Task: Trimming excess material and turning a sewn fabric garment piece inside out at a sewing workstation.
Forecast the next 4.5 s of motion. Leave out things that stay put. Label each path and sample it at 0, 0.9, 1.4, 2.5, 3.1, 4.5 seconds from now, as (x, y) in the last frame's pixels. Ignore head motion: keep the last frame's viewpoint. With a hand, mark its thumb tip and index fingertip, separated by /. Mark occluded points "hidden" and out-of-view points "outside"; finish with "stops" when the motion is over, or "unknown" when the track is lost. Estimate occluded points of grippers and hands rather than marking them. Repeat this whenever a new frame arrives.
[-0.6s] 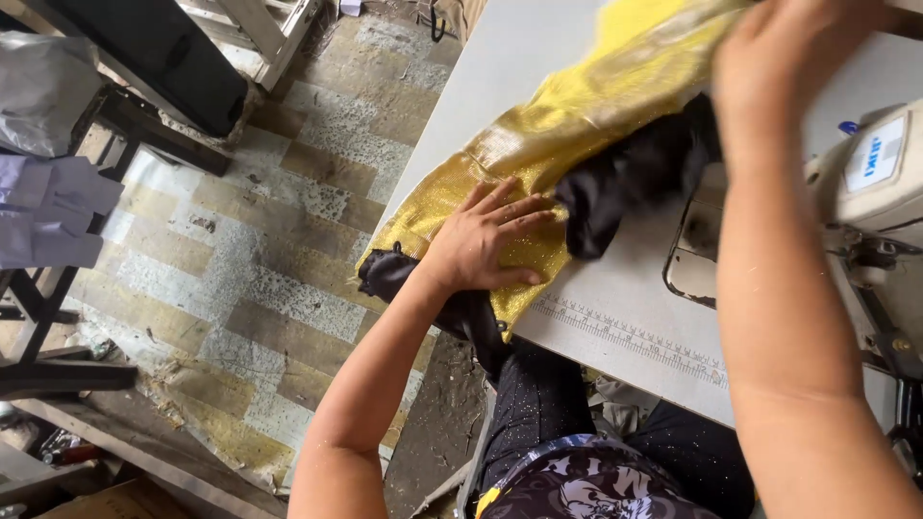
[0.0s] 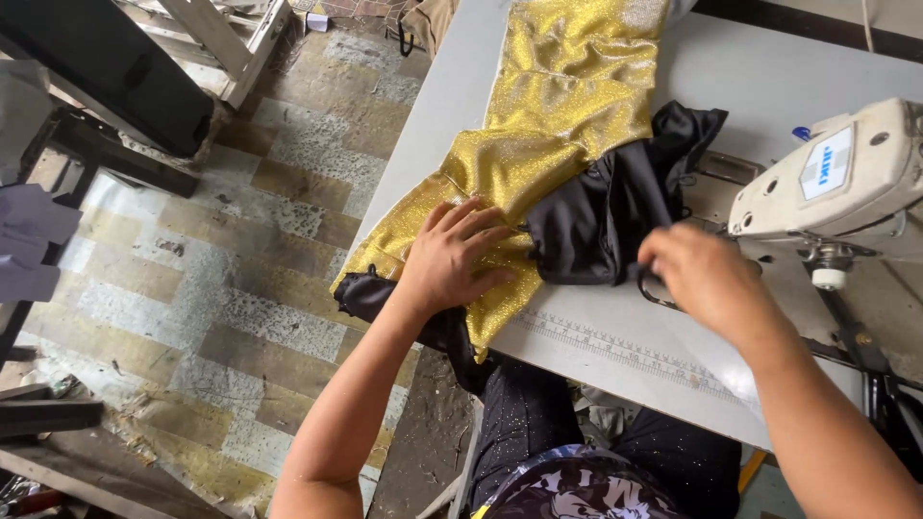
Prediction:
yellow glitter and black fabric garment: (545, 170) (552, 191) (594, 151) outside outside outside
left hand: (516, 275)/(514, 231) (516, 232)/(507, 179) (573, 139)/(567, 107) outside (401, 415)/(411, 387) (529, 478)/(555, 323)
right hand: (656, 258)/(640, 251) (574, 164)/(565, 131) (608, 207)/(614, 155) outside (532, 464)/(515, 436) (689, 426)/(634, 342)

